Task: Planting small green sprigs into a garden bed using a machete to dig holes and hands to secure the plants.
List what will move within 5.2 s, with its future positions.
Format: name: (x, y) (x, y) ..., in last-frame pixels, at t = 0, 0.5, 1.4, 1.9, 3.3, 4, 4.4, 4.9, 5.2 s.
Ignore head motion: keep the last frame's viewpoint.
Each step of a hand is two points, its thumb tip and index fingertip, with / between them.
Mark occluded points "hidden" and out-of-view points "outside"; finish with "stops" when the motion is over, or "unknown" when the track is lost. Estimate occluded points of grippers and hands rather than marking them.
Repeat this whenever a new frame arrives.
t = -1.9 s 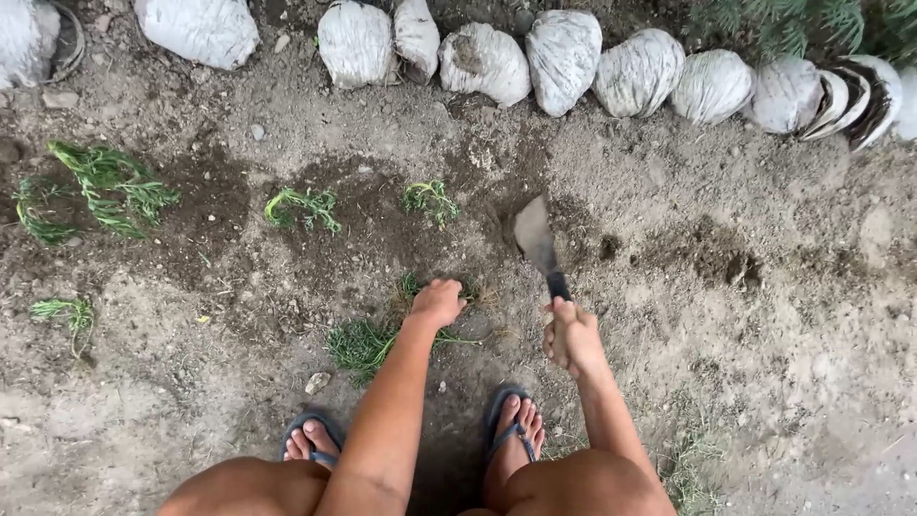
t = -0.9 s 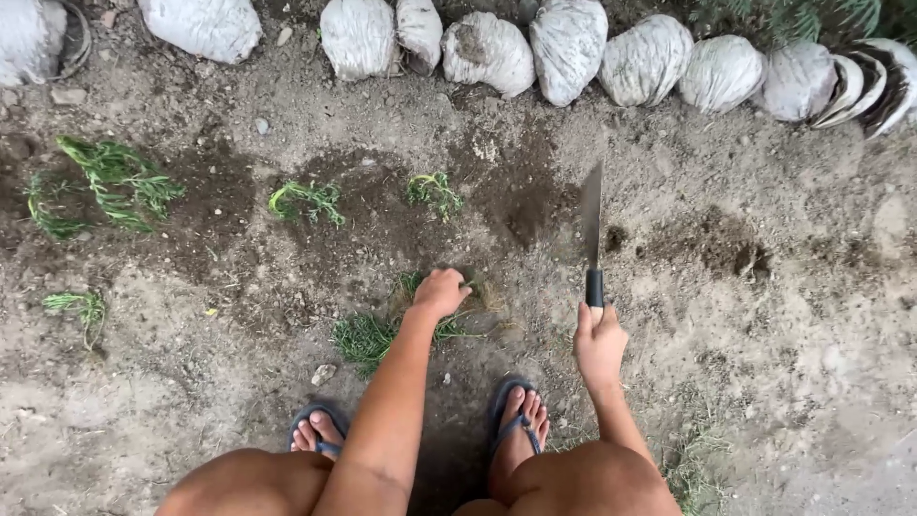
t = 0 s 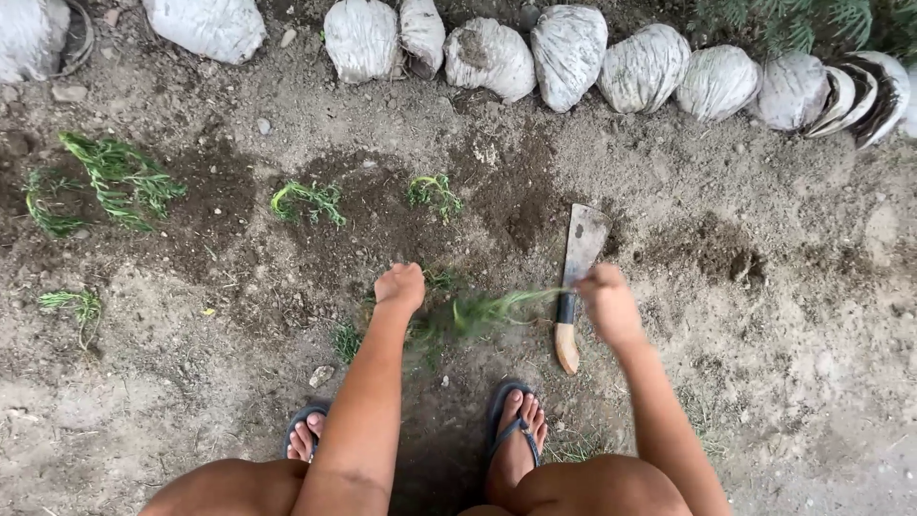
single green sprig: (494, 307) (623, 177) (515, 198) (504, 195) (525, 212) (512, 192) (546, 208) (516, 189) (519, 198)
left hand: (414, 272)/(413, 286) (478, 295)/(466, 302) (532, 216)/(528, 224) (509, 214)/(505, 216) (517, 212)/(512, 227) (520, 218)/(512, 215) (476, 214)/(476, 186) (487, 204)/(492, 175) (499, 226)/(505, 219)
right hand: (580, 292)/(578, 290) (607, 249)/(603, 240) (542, 228)/(534, 228) (535, 231)/(520, 211) (521, 227)/(523, 225) (563, 207)/(559, 204) (523, 229)/(520, 224) (554, 201)/(547, 170) (541, 220)/(520, 214)

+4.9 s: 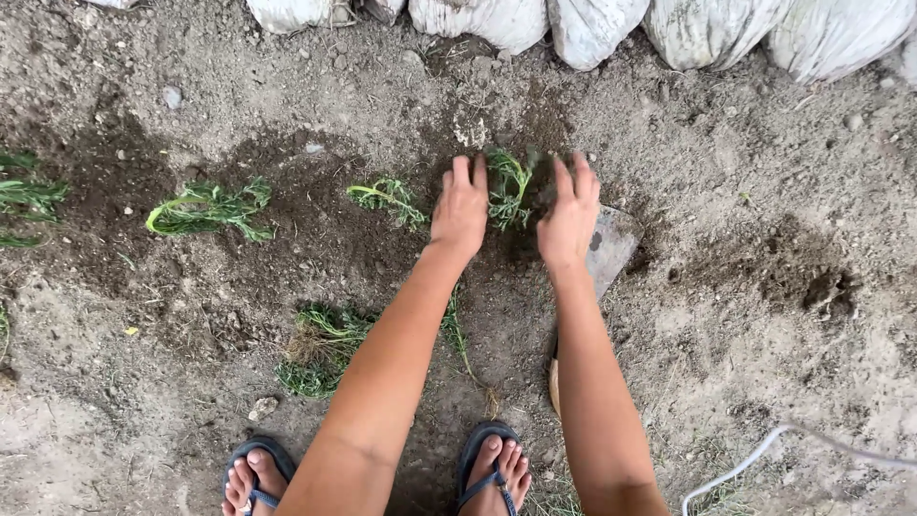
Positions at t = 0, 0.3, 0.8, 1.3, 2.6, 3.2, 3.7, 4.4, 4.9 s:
single green sprig: (510, 189) (515, 198) (523, 216) (526, 236) (518, 220) (528, 199) (522, 216) (522, 203) (522, 203)
left hand: (468, 209)/(479, 168) (484, 238)/(495, 227) (493, 265)/(501, 236) (491, 245)/(500, 215) (502, 239)/(500, 235) (474, 244)/(440, 193) (497, 234)/(497, 210) (479, 304)/(485, 292) (437, 302)/(447, 297)
right hand: (563, 206)/(555, 163) (544, 229)/(517, 219) (532, 263)/(545, 222) (519, 264)/(527, 244) (526, 250)/(532, 217) (554, 246)/(555, 216) (522, 259)/(527, 243) (516, 274)/(517, 268) (513, 275)/(518, 273)

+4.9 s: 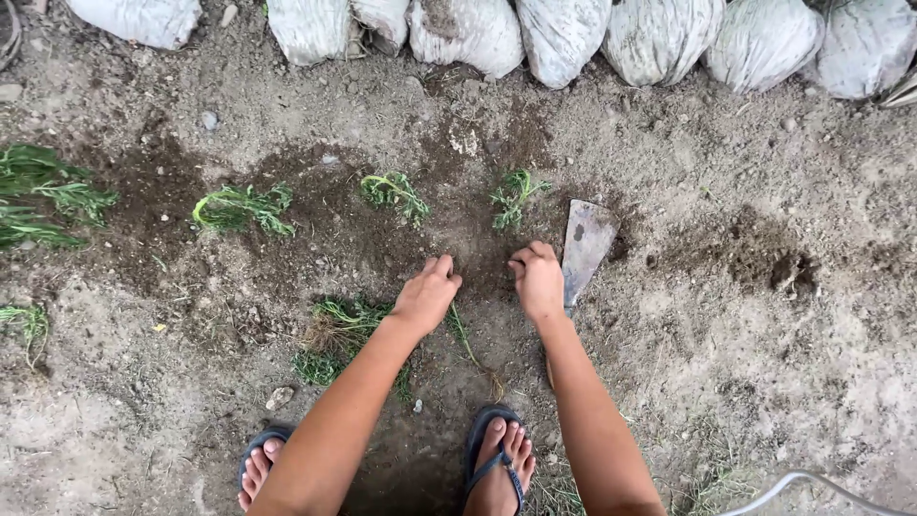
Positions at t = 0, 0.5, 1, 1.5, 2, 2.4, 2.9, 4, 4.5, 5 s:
machete with wooden handle: (572, 290) (572, 290) (572, 290) (663, 263) (398, 285) (345, 297) (331, 301) (367, 224) (361, 210) (379, 245)
bunch of green sprigs: (341, 338) (348, 335) (336, 340) (232, 356) (77, 428) outside stops
left hand: (442, 291)/(451, 287) (436, 336)/(438, 332) (411, 339)/(417, 332) (235, 382)/(225, 384) (140, 388)/(131, 388) (144, 319)/(159, 319) (225, 263)/(248, 239) (248, 203)/(245, 171) (268, 212)/(286, 183) (275, 219)/(286, 186)
right hand: (509, 266)/(514, 264) (519, 268)/(514, 245) (550, 341)/(596, 295) (628, 332)/(631, 319) (438, 340)/(393, 286) (353, 344)/(333, 301) (315, 351)/(311, 301) (331, 256)/(341, 230) (334, 243)/(334, 215) (350, 283)/(358, 253)

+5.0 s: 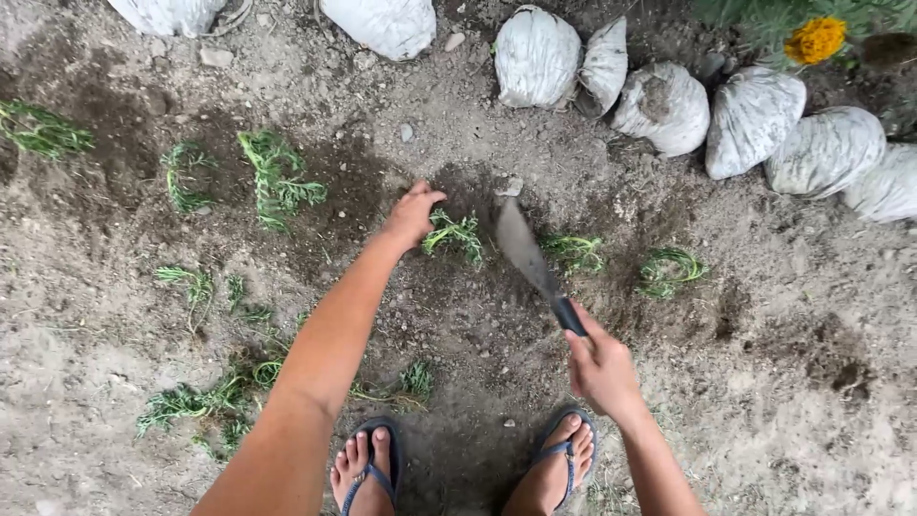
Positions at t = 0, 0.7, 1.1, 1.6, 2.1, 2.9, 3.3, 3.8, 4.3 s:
machete with wooden handle: (549, 291) (540, 251) (558, 303) (545, 330) (556, 327) (459, 329) (446, 312) (443, 330) (485, 351)
left hand: (430, 233)/(446, 205) (426, 219)/(437, 196) (417, 231)/(441, 191) (417, 235)/(444, 198) (401, 248)/(431, 208) (448, 216)/(474, 200) (429, 204)/(443, 191) (428, 216)/(446, 197) (395, 243)/(403, 236)
right hand: (565, 339)/(564, 308) (554, 292)/(555, 263) (571, 342)/(575, 309) (560, 375)/(563, 339) (576, 396)/(574, 350) (508, 391)/(487, 346) (498, 382)/(478, 335) (491, 398)/(469, 352) (555, 414)/(505, 370)

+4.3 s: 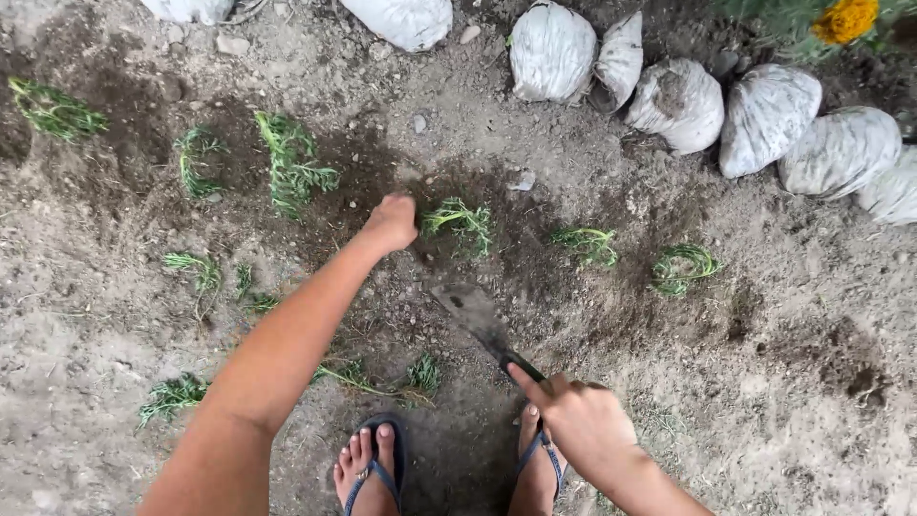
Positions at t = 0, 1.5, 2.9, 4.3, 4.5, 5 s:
machete with wooden handle: (494, 344) (584, 299) (481, 177) (488, 178) (502, 190) (548, 237)
left hand: (404, 235)/(412, 229) (424, 253)/(430, 218) (434, 198)/(434, 187) (435, 188)/(439, 191) (412, 224)/(419, 215) (416, 234)/(430, 211)
right hand: (567, 410)/(515, 364) (617, 364)/(612, 313) (530, 194)/(518, 192) (545, 196)/(544, 205) (572, 227)/(582, 222) (584, 284)/(583, 263)

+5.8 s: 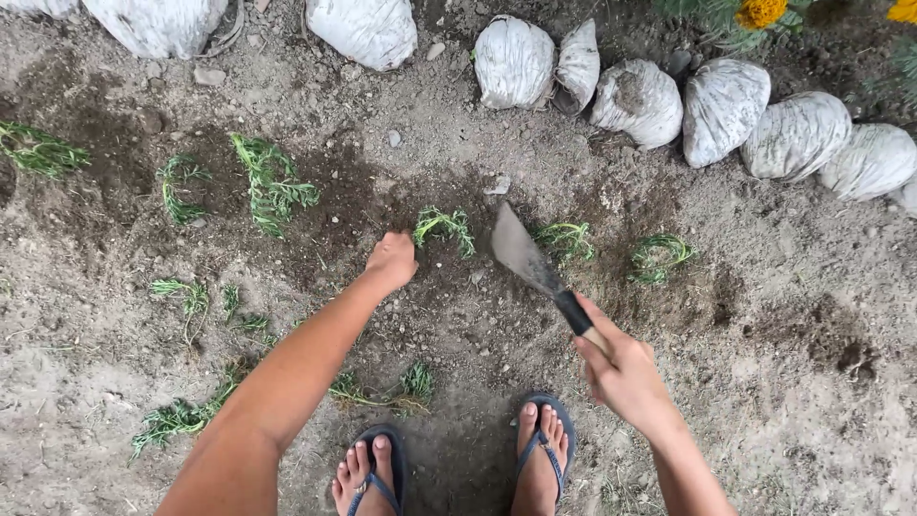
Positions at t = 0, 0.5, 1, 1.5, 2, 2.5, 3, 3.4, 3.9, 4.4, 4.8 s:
machete with wooden handle: (556, 290) (568, 323) (467, 338) (494, 339) (551, 310) (711, 352) (653, 323) (671, 322) (679, 305) (658, 286) (676, 295)
left hand: (410, 266)/(405, 242) (422, 257)/(412, 237) (407, 227)/(419, 212) (396, 266)/(403, 234) (431, 253)/(418, 220) (464, 324)/(451, 327) (531, 283)/(517, 278) (536, 272)/(519, 235) (573, 268)/(560, 241) (574, 265)/(577, 254) (571, 259)/(567, 257)
right hand: (579, 346)/(580, 297) (619, 402)/(608, 343) (517, 407)/(509, 360) (536, 388)/(522, 345) (581, 371)/(578, 328) (741, 456)/(763, 388) (670, 389)/(679, 351) (686, 387)/(692, 348) (704, 363)/(711, 324) (678, 334)/(675, 305) (704, 351)/(701, 316)

